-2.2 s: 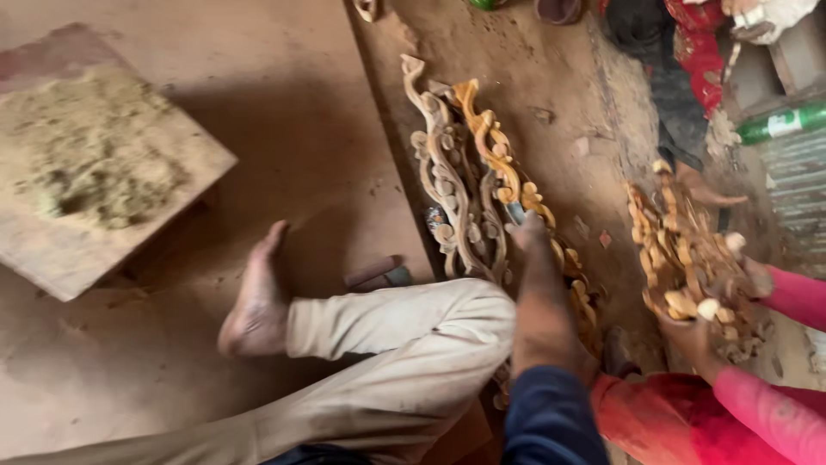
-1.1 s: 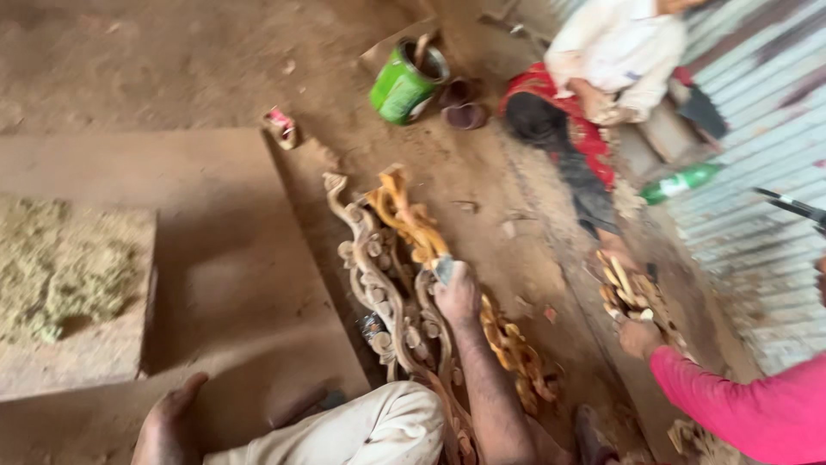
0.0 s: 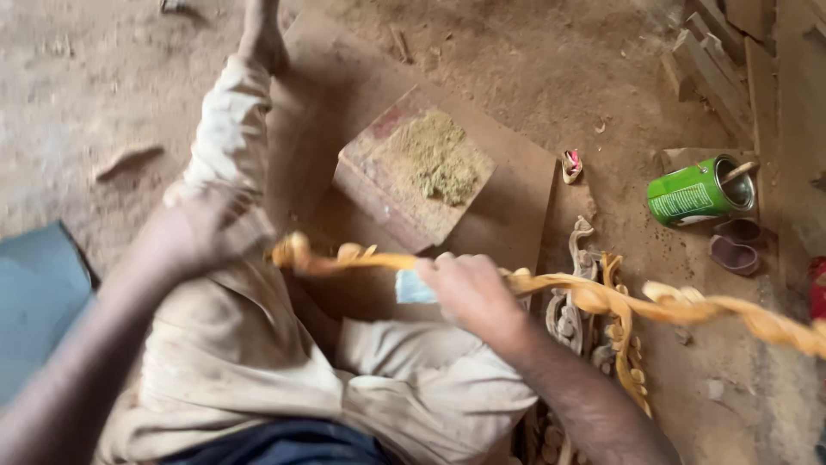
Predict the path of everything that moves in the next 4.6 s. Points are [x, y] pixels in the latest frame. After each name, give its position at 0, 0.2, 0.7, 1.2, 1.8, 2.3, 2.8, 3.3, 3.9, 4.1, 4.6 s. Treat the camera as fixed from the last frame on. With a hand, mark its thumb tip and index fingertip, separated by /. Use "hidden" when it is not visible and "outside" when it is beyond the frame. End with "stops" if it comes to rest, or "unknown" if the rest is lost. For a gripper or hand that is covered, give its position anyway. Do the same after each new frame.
long golden carved wooden trim: [555, 283] [502, 253] [408, 235] [354, 240] [352, 176] [395, 178] [407, 185] [408, 179] [406, 182] [401, 180] [406, 186]
folded blue-gray sandpaper piece: [414, 287] [382, 291] [514, 297] [477, 268] [463, 260] [453, 259] [447, 268] [396, 300] [382, 295] [381, 301] [364, 294]
left hand: [272, 236]/[253, 189] [350, 300]/[353, 247] [280, 278]/[280, 248] [237, 301]/[227, 278] [269, 292]/[264, 273] [337, 245]/[339, 234] [351, 296]/[359, 286] [374, 261]/[391, 287] [365, 252]/[391, 276] [360, 248]/[387, 274] [359, 253]/[379, 277]
right hand: [442, 281]/[435, 276] [406, 276]/[404, 275] [490, 283]/[512, 274] [480, 272]/[484, 256] [466, 268]/[465, 253] [449, 268]/[458, 251] [441, 277]/[444, 259] [395, 305]/[400, 288] [376, 301]/[387, 279] [374, 310]/[388, 285] [358, 285]/[376, 261]

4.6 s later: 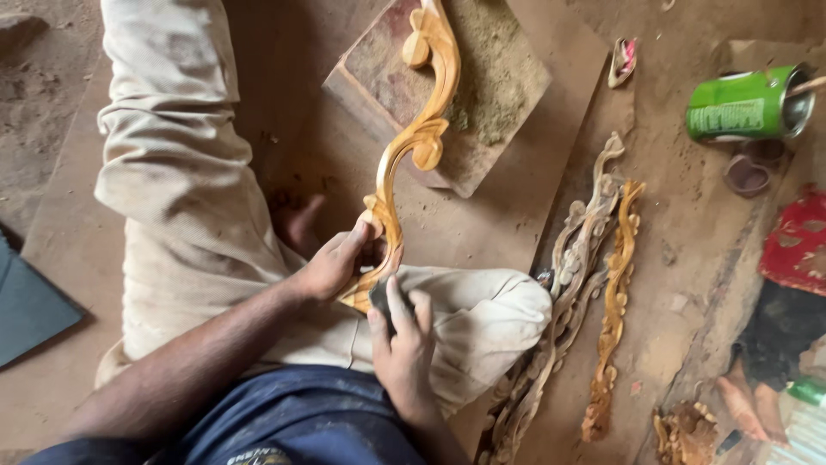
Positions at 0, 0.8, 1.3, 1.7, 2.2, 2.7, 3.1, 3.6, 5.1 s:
folded blue-gray sandpaper piece: [385, 298] [388, 286] [384, 288] [393, 256] [403, 265] [384, 295] [370, 309] [391, 294] hidden
left hand: [363, 216]/[387, 244] [366, 221]/[387, 250] [371, 229]/[389, 254] [368, 227]/[389, 254] [369, 225]/[390, 256] [371, 225]/[396, 246] [371, 226]/[395, 249] [370, 227]/[395, 245] [361, 223]/[405, 250]
right hand: [376, 284]/[397, 253] [380, 284]/[403, 252] [378, 284]/[401, 254] [377, 284]/[401, 253] [398, 280]/[420, 252] [372, 305]/[395, 274] [368, 312]/[391, 278] [368, 320]/[389, 284] [417, 267]/[433, 274]

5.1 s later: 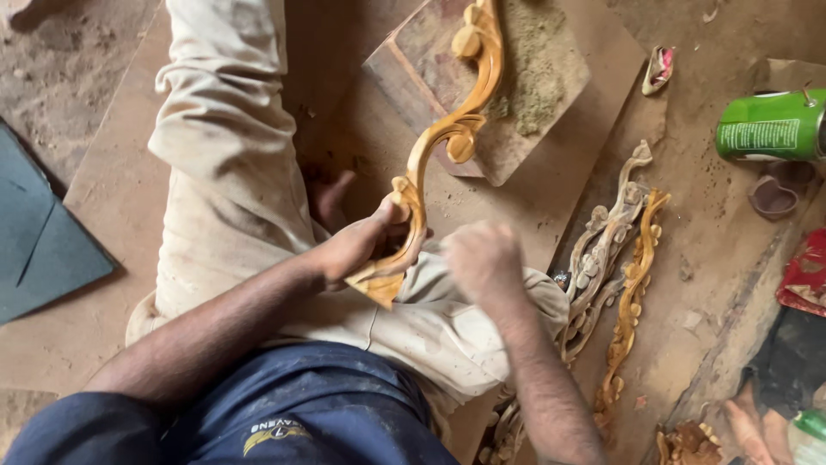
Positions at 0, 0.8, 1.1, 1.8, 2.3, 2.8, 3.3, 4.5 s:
folded blue-gray sandpaper piece: hidden [421, 274] [491, 268] [458, 304] [445, 292] [447, 300] [470, 297] [468, 284]
left hand: [390, 202]/[428, 233] [386, 211]/[425, 240] [381, 215]/[416, 237] [398, 223]/[431, 247] [394, 233]/[419, 249] [394, 231]/[420, 251] [398, 233]/[424, 251] [449, 199]/[463, 221]
right hand: [439, 250]/[455, 258] [423, 275]/[450, 273] [477, 259]/[490, 265] [443, 289]/[446, 289] [432, 287]/[435, 295] [435, 287]/[438, 293] [449, 285]/[451, 291] [473, 278]/[473, 276]

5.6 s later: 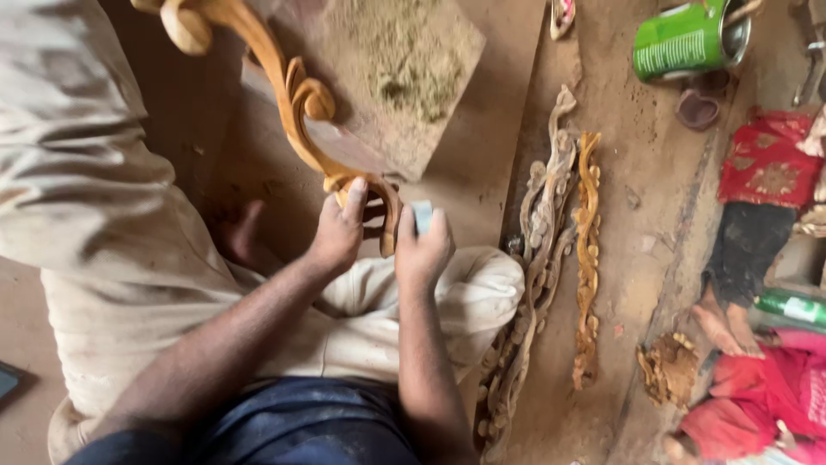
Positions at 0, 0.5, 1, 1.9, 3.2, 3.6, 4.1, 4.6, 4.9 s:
long golden carved wooden trim: [280, 78] [262, 77] [250, 63] [213, 82] [211, 97] [212, 83] [213, 91] [221, 99] [220, 94]
folded blue-gray sandpaper piece: [421, 217] [415, 223] [411, 242] [394, 254] [376, 278] [390, 259] [401, 250] [392, 235] [394, 251]
left hand: [358, 186]/[380, 190] [349, 172]/[370, 177] [345, 161]/[365, 166] [302, 180]/[346, 183] [299, 176]/[344, 183] [300, 183]/[345, 188] [303, 188]/[345, 193] [307, 192]/[341, 193] [308, 187]/[339, 188]
right hand: [404, 220]/[416, 233] [399, 213]/[412, 225] [399, 217]/[407, 219] [398, 240]/[401, 234] [380, 251]/[382, 248] [393, 249]/[389, 249] [391, 244]/[386, 248] [371, 245]/[381, 250] [371, 252]/[384, 259]

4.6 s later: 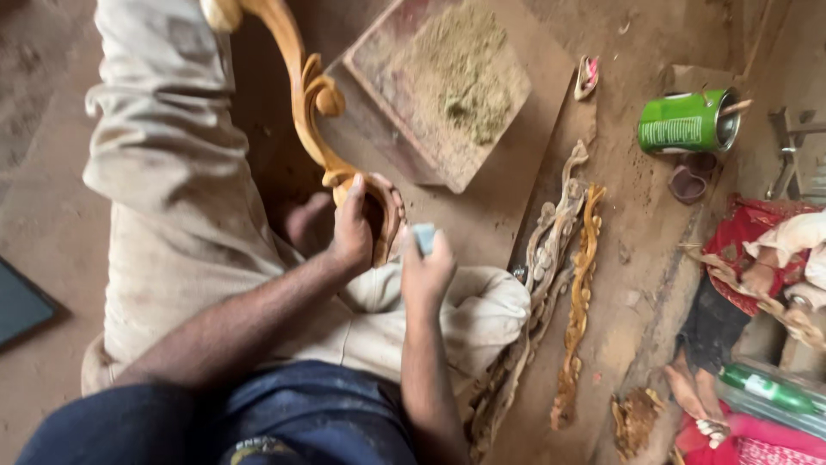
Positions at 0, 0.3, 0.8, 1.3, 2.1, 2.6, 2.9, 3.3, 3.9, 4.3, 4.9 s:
long golden carved wooden trim: [301, 88] [298, 83] [301, 97] [296, 99] [311, 90] [303, 90] [313, 85] [319, 82] [324, 85] [321, 86] [310, 80]
folded blue-gray sandpaper piece: [422, 238] [421, 252] [406, 253] [401, 257] [413, 239] [408, 252] [401, 235] [393, 222] [390, 222] [381, 213] [373, 207]
left hand: [354, 185]/[383, 192] [354, 181]/[380, 188] [356, 185]/[378, 192] [350, 184]/[373, 191] [358, 187]/[378, 195] [327, 180]/[379, 189] [330, 184]/[381, 192] [333, 188]/[385, 196] [338, 194]/[387, 206] [332, 195]/[371, 216] [321, 196]/[366, 207]
right hand: [402, 243]/[409, 250] [401, 250]/[410, 259] [393, 236]/[403, 243] [393, 244]/[402, 252] [400, 239]/[410, 253] [394, 242]/[397, 244] [383, 225]/[396, 231] [379, 217]/[394, 224] [376, 215]/[387, 217] [369, 209]/[377, 208] [354, 212]/[367, 209]

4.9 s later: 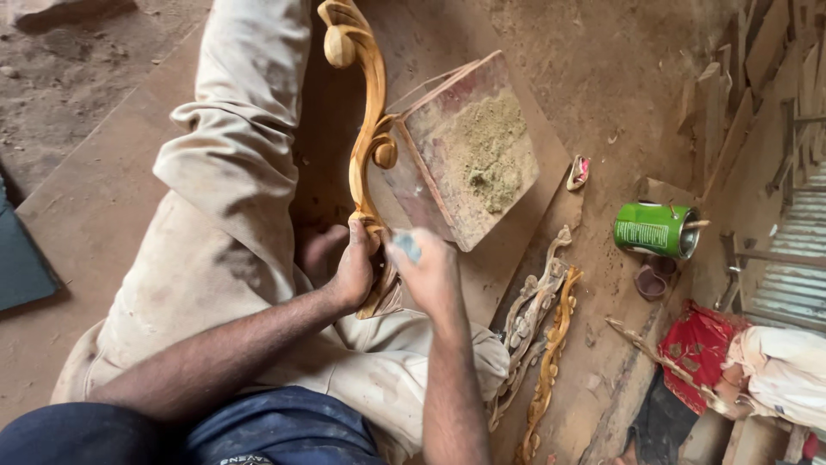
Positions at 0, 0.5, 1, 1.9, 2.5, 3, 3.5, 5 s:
long golden carved wooden trim: [372, 123] [367, 123] [363, 128] [350, 131] [352, 126] [349, 129] [348, 133] [358, 135]
folded blue-gray sandpaper piece: [405, 245] [383, 246] [387, 263] [368, 289] [361, 302] [360, 304] [377, 290] [422, 281]
left hand: [352, 223]/[387, 243] [321, 229]/[365, 228] [324, 234]/[370, 238] [317, 220]/[364, 224] [321, 208]/[376, 239] [319, 210]/[373, 242] [315, 220]/[369, 232] [315, 236]/[359, 233]
right hand: [388, 246]/[398, 245] [370, 251]/[383, 253] [362, 249]/[378, 250] [357, 273]/[370, 280] [349, 289]/[367, 296] [344, 299]/[364, 303] [363, 268]/[376, 273] [416, 269]/[413, 274]

